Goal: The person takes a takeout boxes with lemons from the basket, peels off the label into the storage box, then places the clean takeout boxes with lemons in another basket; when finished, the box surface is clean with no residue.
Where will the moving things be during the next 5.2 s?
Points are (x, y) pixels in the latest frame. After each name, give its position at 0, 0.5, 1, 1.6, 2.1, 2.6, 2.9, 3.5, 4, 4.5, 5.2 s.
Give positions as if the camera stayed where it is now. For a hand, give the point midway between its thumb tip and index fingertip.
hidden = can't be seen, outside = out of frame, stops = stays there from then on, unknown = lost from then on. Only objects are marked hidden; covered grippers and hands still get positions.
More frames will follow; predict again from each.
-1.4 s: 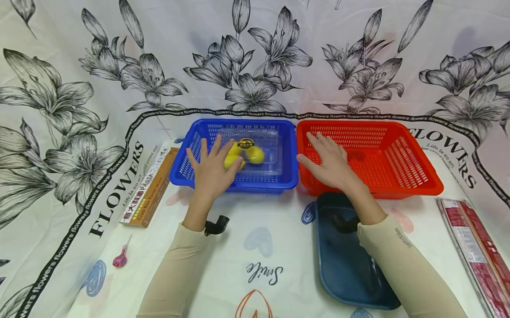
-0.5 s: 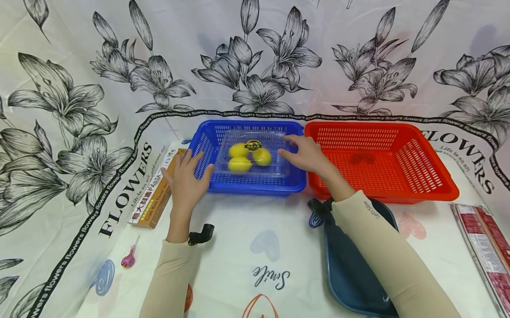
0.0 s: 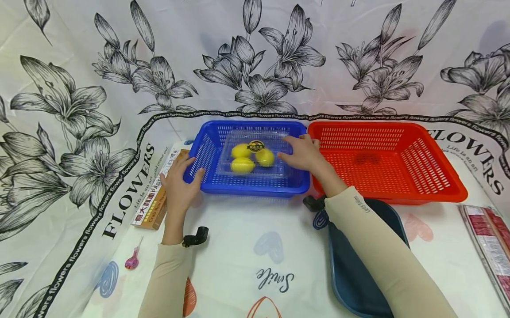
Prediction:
clear plastic takeout box with three lemons: (255, 155) (255, 155) (255, 155) (250, 154) (243, 154) (237, 155) (237, 156) (234, 155) (238, 155) (245, 152) (255, 141)
round black and gold sticker label: (256, 146) (256, 146) (256, 146) (252, 146) (245, 146) (238, 148) (238, 147) (235, 147) (237, 148) (243, 145) (254, 131)
right hand: (275, 146) (273, 143) (273, 141) (270, 142) (264, 141) (259, 141) (258, 144) (254, 144) (257, 143) (263, 138) (281, 127)

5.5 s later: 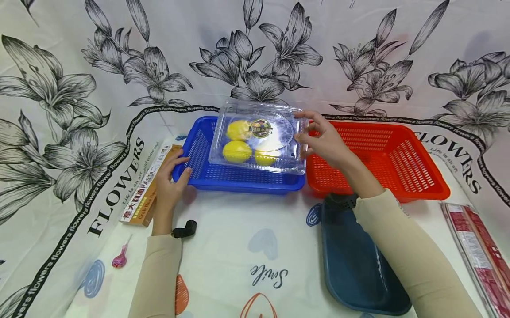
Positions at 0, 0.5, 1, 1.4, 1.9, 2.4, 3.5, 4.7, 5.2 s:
clear plastic takeout box with three lemons: (260, 137) (274, 157) (277, 190) (271, 221) (268, 237) (265, 234) stops
round black and gold sticker label: (261, 129) (278, 148) (277, 183) (269, 216) (263, 229) (262, 225) stops
left hand: (182, 164) (183, 164) (182, 164) (182, 164) (183, 164) (183, 164) (183, 163) (242, 205) (241, 220)
right hand: (290, 126) (311, 145) (314, 180) (306, 210) (294, 224) (291, 222) (298, 223) (268, 206) (260, 215)

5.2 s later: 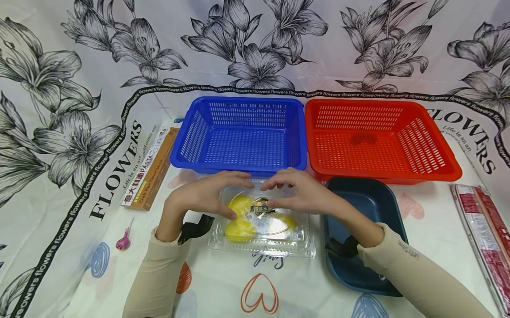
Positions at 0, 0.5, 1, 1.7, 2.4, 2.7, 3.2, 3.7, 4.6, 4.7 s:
round black and gold sticker label: (263, 208) (262, 209) (262, 208) (268, 213) (286, 200) (313, 196) (347, 205) (344, 209) stops
right hand: (259, 199) (254, 203) (254, 209) (260, 210) (280, 194) (309, 190) (345, 197) (339, 204) stops

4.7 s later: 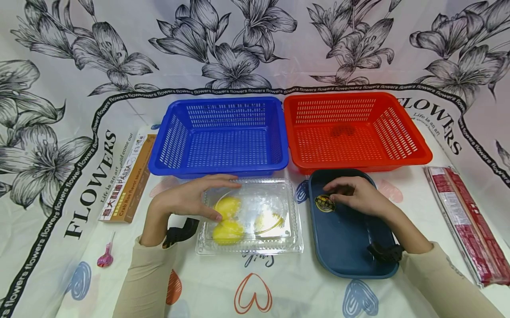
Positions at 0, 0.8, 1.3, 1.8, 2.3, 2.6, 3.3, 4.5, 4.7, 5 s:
clear plastic takeout box with three lemons: (250, 217) (251, 216) (250, 216) (249, 216) (248, 218) (248, 218) (251, 220) (265, 209) (273, 188) (291, 157)
right hand: (323, 196) (367, 164) (406, 142) (410, 142) stops

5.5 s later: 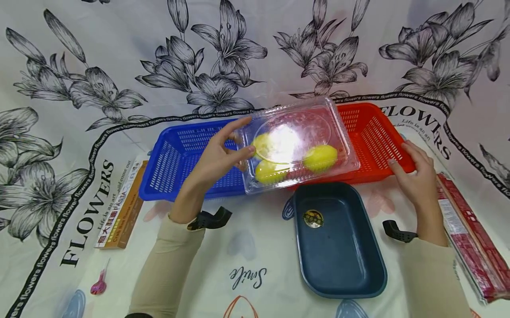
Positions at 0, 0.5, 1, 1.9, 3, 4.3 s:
clear plastic takeout box with three lemons: (296, 146) (321, 136) (334, 128) (341, 129) (344, 139) (344, 140)
left hand: (247, 134) (277, 122) (295, 112) (307, 115) (312, 127) (312, 115)

